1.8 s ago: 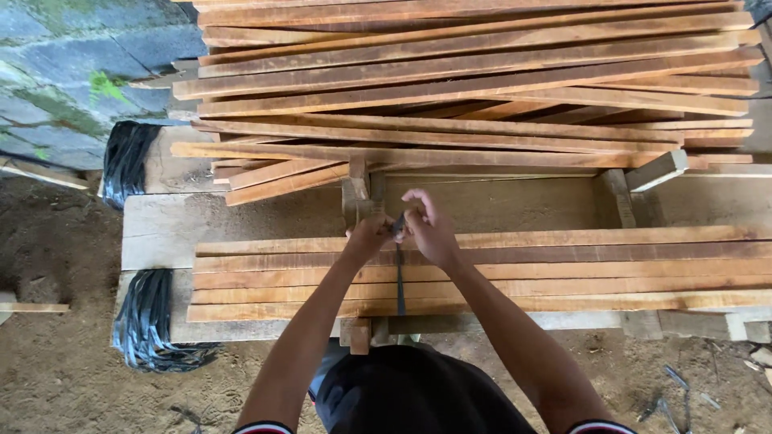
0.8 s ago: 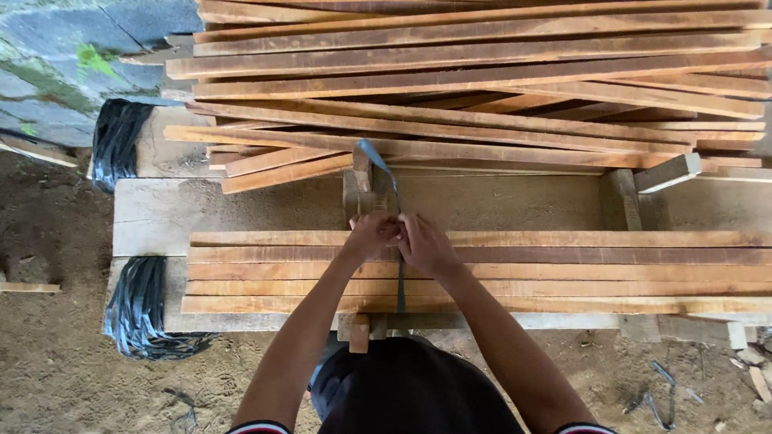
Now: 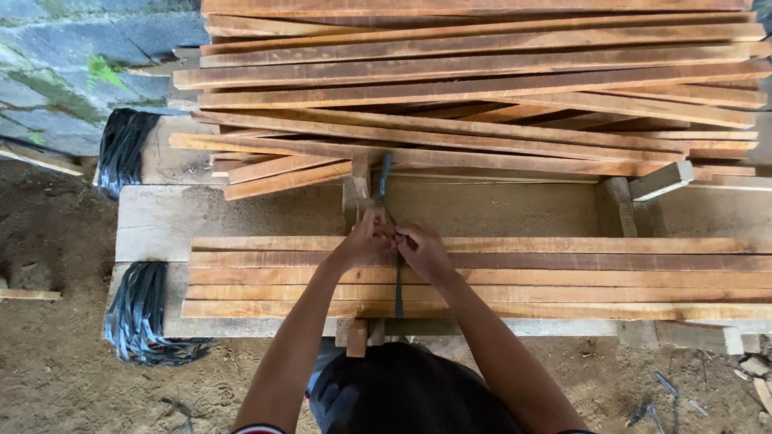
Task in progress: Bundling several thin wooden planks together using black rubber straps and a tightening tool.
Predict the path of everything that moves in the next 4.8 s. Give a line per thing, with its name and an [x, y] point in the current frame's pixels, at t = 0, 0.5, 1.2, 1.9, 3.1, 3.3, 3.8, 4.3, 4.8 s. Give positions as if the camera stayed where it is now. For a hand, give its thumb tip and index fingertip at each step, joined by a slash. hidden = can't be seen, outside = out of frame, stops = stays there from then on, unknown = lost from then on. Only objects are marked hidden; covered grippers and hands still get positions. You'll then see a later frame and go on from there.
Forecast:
left hand: [393, 240]/[386, 228] [393, 240]/[382, 232] [393, 240]/[377, 245] [398, 236]/[384, 246] [391, 234]/[376, 248] [395, 233]/[380, 247] [394, 234]/[378, 232] [388, 235]/[390, 229] [393, 235]/[389, 236]

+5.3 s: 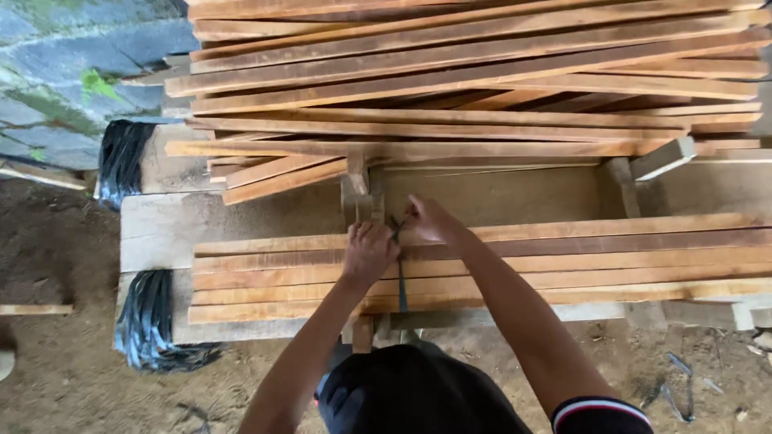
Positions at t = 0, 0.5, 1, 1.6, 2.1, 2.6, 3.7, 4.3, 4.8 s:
left hand: [394, 240]/[388, 241] [395, 236]/[387, 247] [396, 229]/[397, 240] [396, 231]/[391, 245] [395, 233]/[391, 247] [306, 244]/[303, 238] [299, 272]/[295, 241] [288, 287]/[276, 256] [289, 287]/[276, 254]
right hand: [405, 223]/[404, 200] [384, 208]/[409, 215] [401, 214]/[409, 212] [396, 212]/[407, 214] [399, 212]/[412, 219] [448, 225]/[458, 236] [421, 222]/[450, 206] [303, 216]/[332, 184] [324, 236]/[345, 210]

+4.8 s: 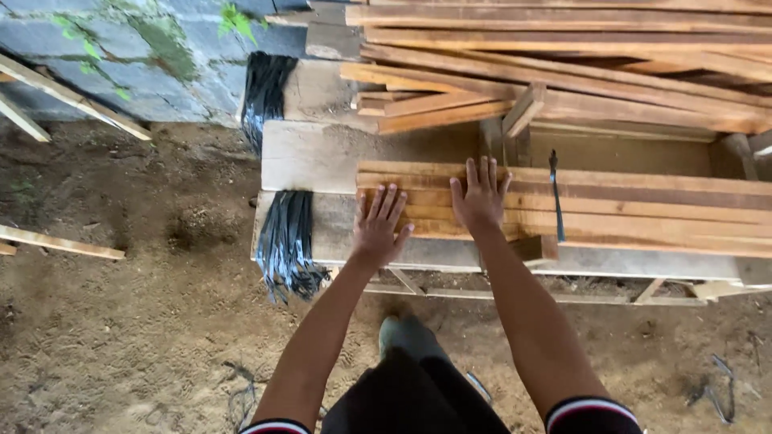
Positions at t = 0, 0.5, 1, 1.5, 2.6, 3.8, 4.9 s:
black rubber strap: hidden hidden hidden hidden [317, 237] [513, 235] [632, 193]
left hand: [411, 226]/[406, 192] [411, 229]/[403, 194] [364, 202]/[364, 198] [286, 209]/[271, 211] [298, 189]/[313, 195] [450, 209]/[458, 207] [643, 195]/[645, 192]
right hand: [452, 179]/[471, 159] [460, 178]/[469, 162] [461, 181]/[468, 164] [461, 184]/[467, 168] [460, 186]/[468, 168] [601, 276]/[601, 285] [684, 213]/[673, 201]

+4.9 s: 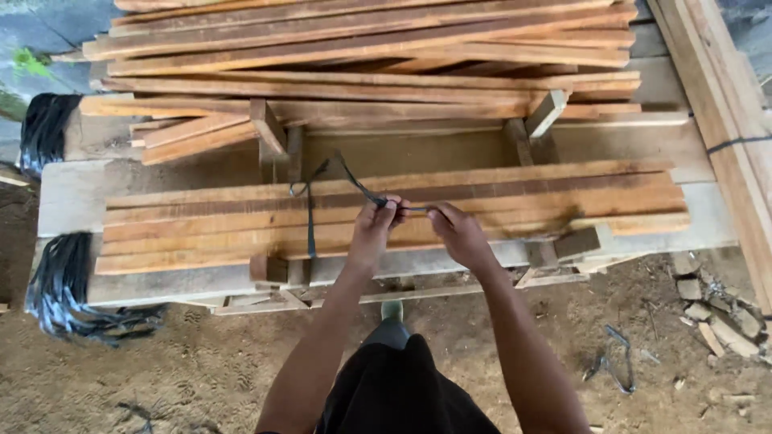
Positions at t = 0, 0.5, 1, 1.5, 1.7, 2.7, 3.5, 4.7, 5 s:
black rubber strap: [380, 203] [470, 194] [499, 130] [503, 171] [504, 177] [527, 171] [524, 172] [547, 169] [545, 175]
left hand: [390, 203]/[396, 199] [387, 197]/[376, 182] [415, 244]/[403, 204] [469, 267]/[454, 204] [488, 260]/[484, 200] [485, 238]/[486, 206] [486, 284]/[485, 279] [479, 268]/[476, 262] [499, 267]/[499, 262]
right hand: [427, 217]/[426, 205] [481, 203]/[483, 209] [494, 133]/[498, 133] [481, 158]/[487, 170] [481, 163]/[485, 172] [502, 165]/[496, 161] [502, 168]/[494, 171] [496, 169]/[501, 175] [496, 169]/[504, 180]

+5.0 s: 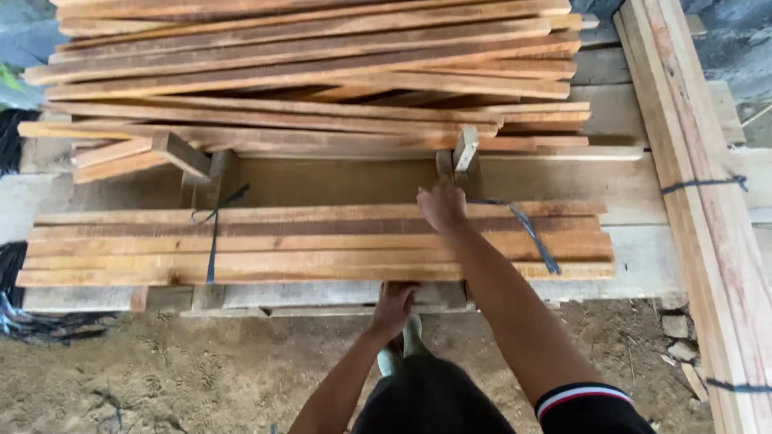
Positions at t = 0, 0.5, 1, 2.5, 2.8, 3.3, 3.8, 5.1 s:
black rubber strap: [470, 201] [432, 222] [437, 253] [415, 233] [417, 232] [420, 232] [417, 226] [415, 226]
left hand: [415, 294]/[419, 287] [405, 284]/[412, 279] [413, 289]/[416, 284] [406, 197]/[408, 188] [401, 208]/[398, 199] [425, 216]/[417, 216] [418, 221]/[413, 227] [414, 217]/[410, 218]
right hand: [420, 193]/[432, 204] [429, 239]/[426, 234] [428, 236]/[421, 233] [415, 210]/[422, 213] [419, 207]/[427, 210] [424, 205]/[428, 210] [431, 200]/[427, 195] [423, 173]/[441, 191]

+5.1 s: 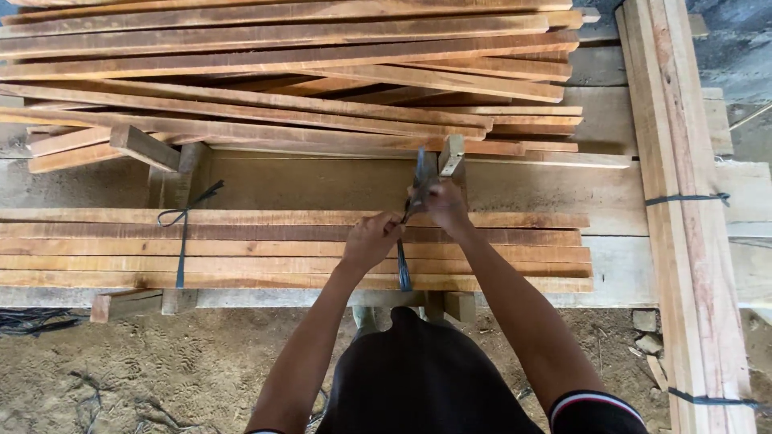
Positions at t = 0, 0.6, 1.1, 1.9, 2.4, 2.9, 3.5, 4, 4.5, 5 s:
left hand: [402, 228]/[397, 227] [411, 213]/[400, 216] [411, 209]/[402, 211] [410, 211]/[406, 208] [411, 210]/[405, 207] [417, 217]/[409, 211] [408, 217]/[407, 228] [406, 215]/[408, 222] [405, 207]/[405, 216] [403, 207]/[404, 219]
right hand: [414, 182]/[431, 203] [417, 201]/[421, 211] [415, 200]/[415, 207] [417, 202]/[420, 197] [414, 215]/[416, 205] [415, 203]/[416, 203] [417, 224]/[413, 217] [423, 216]/[416, 209] [416, 208]/[417, 208] [414, 182]/[420, 192]

